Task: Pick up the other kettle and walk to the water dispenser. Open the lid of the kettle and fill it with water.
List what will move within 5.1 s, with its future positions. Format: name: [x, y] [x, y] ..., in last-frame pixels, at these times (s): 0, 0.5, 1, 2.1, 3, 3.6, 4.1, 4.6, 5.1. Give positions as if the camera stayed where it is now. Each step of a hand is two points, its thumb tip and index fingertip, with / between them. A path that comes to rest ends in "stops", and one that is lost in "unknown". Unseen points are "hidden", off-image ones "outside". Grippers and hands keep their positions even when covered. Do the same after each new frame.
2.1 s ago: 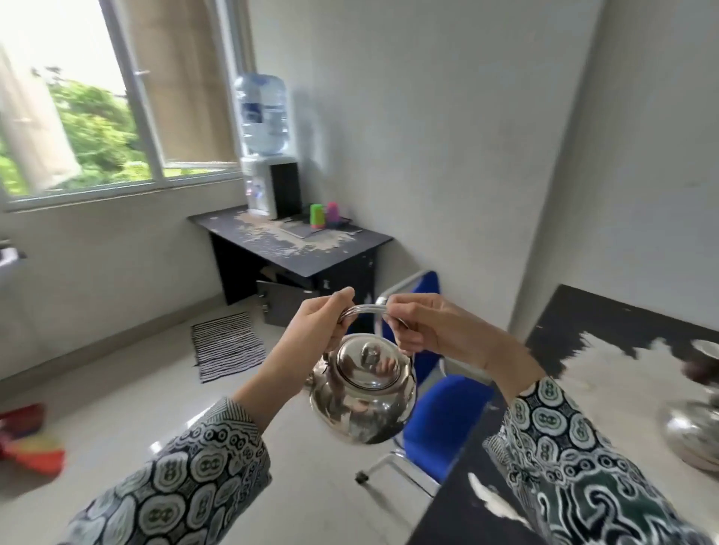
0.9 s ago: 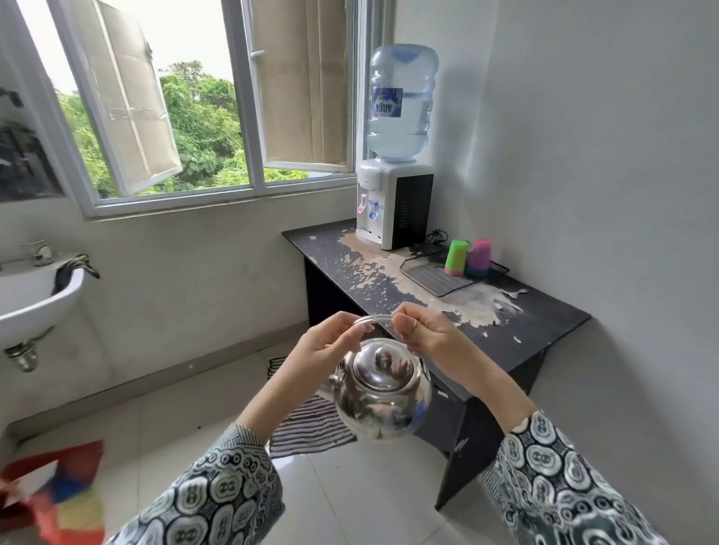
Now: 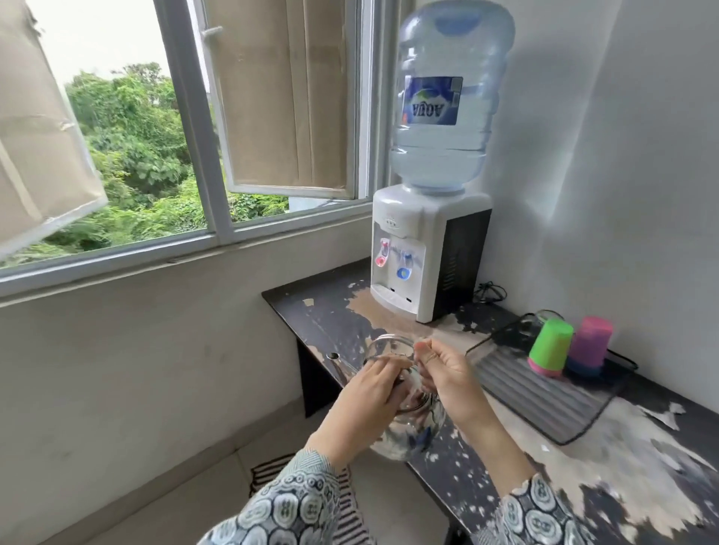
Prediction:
stainless steel kettle: [404, 418] [380, 319] [375, 297] [373, 296] [376, 305] [379, 306] [377, 300] [366, 270] [370, 271]
round steel kettle lid: [404, 390] [379, 302] [374, 282] [375, 283] [379, 286] [407, 319] [399, 309] stops
left hand: [411, 372]/[409, 348] [379, 318]/[380, 297] [357, 324]/[371, 308] [373, 301]/[384, 286] [376, 302]/[389, 301] [379, 302]/[388, 300] [362, 309]/[380, 280] [358, 261]/[367, 261] [370, 269]/[372, 262]
right hand: [412, 339]/[405, 363] [386, 294]/[384, 301] [385, 282]/[383, 288] [377, 289]/[383, 290] [388, 286]/[384, 300] [409, 322]/[418, 331] [389, 307]/[399, 307] [370, 270]/[388, 273] [373, 273]/[392, 266]

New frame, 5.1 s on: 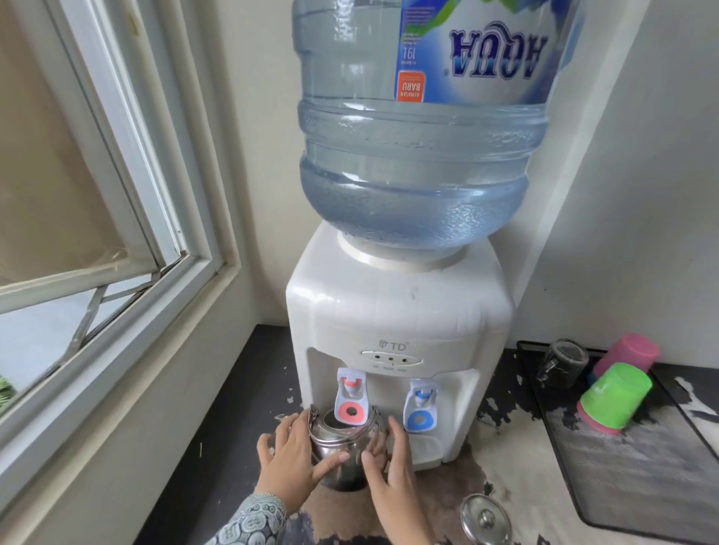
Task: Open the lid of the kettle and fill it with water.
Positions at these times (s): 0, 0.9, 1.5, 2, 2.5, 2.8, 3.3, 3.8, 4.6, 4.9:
left hand: [347, 451]/[309, 405] [348, 456]/[304, 419] [347, 452]/[308, 408] [353, 453]/[315, 416] [355, 456]/[322, 415] stops
right hand: [361, 457]/[385, 414] [336, 433]/[349, 404] [346, 452]/[352, 417] [357, 459]/[356, 411] [360, 457]/[378, 405] [360, 457]/[378, 405] [362, 458]/[376, 410] [365, 467]/[363, 413] [355, 388]/[354, 421] [350, 390]/[362, 420]

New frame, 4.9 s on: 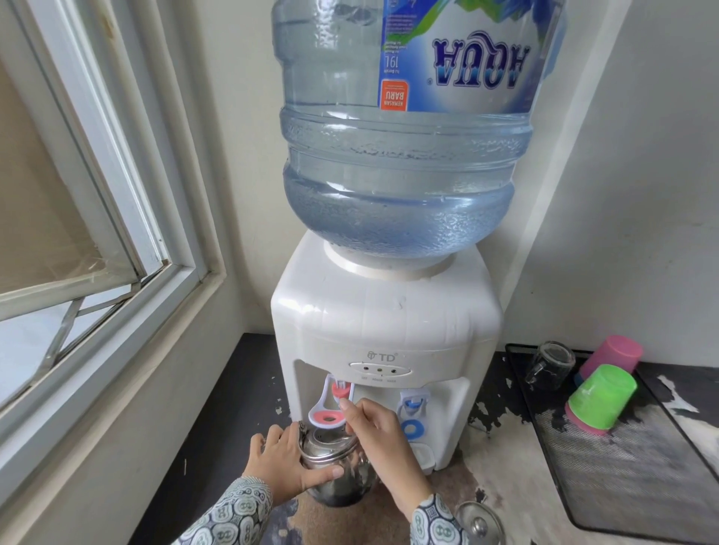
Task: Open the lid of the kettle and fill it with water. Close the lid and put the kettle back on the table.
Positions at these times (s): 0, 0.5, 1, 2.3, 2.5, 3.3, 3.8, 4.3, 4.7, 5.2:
stainless steel kettle: [335, 464] [335, 464] [333, 468] outside outside outside outside outside outside outside
round steel kettle lid: [479, 527] [479, 527] [479, 527] [479, 527] [479, 531] [415, 526] outside outside outside outside
left hand: [342, 471]/[312, 424] [342, 470]/[314, 425] [345, 484]/[310, 434] outside/[357, 544] outside/[358, 524] outside/[357, 521] outside/[356, 520] outside/[357, 521] outside/[359, 521] outside/[359, 521]
right hand: [338, 402]/[351, 433] [338, 405]/[347, 434] [350, 427]/[356, 430] outside outside/[481, 529] [426, 539]/[433, 527] outside outside/[368, 535] outside/[376, 515] outside/[387, 504]

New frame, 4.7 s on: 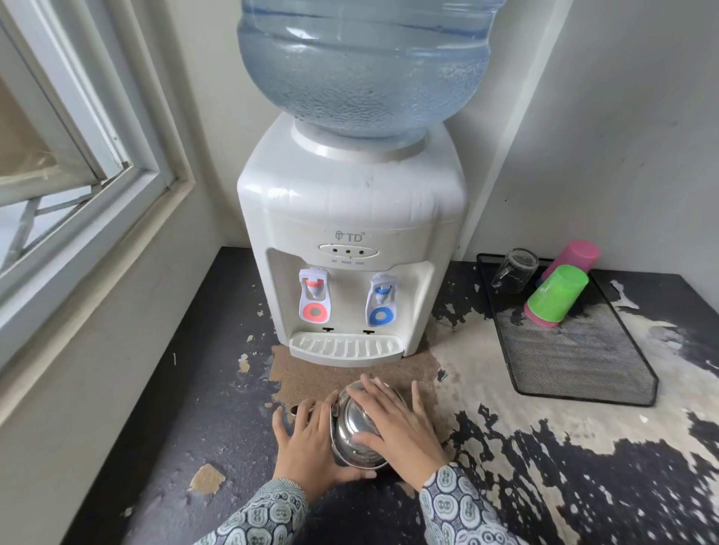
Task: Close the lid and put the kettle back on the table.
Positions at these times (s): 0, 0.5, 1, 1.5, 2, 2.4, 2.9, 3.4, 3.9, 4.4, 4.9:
stainless steel kettle: [362, 429] [366, 427] [369, 423] [368, 425] [370, 428] [394, 442] outside hidden hidden hidden hidden
round steel kettle lid: [365, 414] [369, 414] [372, 413] [367, 408] [372, 417] [391, 428] outside outside hidden hidden hidden
left hand: [379, 474]/[334, 390] [377, 473]/[334, 390] [376, 461]/[335, 387] [367, 416]/[343, 391] [337, 416]/[341, 392] [377, 417]/[375, 414] outside unknown
right hand: [352, 434]/[348, 381] [363, 408]/[358, 373] [396, 419]/[369, 399] [409, 384]/[389, 405] [393, 418]/[393, 389] [417, 421]/[409, 401] outside unknown

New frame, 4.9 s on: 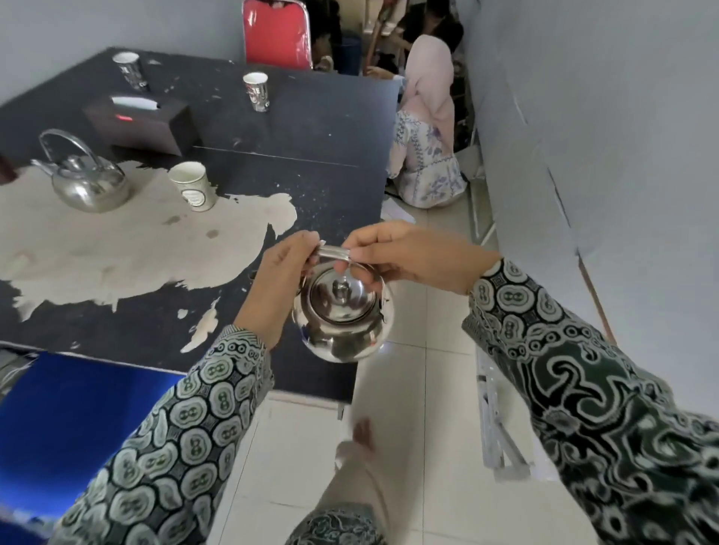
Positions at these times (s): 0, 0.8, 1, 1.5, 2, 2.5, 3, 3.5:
stainless steel kettle: [343, 309] [345, 151] [338, 128] [300, 42] outside [205, 14] [217, 62] [215, 58]
round steel kettle lid: [342, 293] [337, 142] [330, 122] [292, 33] outside [195, 7] [207, 58] [205, 53]
left hand: [318, 230]/[316, 261] [345, 172]/[328, 148] [350, 143]/[337, 112] [311, 72]/[294, 45] outside [221, 49]/[200, 20] [225, 91]/[212, 71] [216, 87]/[208, 69]
right hand: [349, 250]/[339, 267] [331, 122]/[320, 131] [325, 96]/[312, 107] [284, 11]/[274, 19] outside outside [203, 48]/[200, 51] [201, 39]/[197, 41]

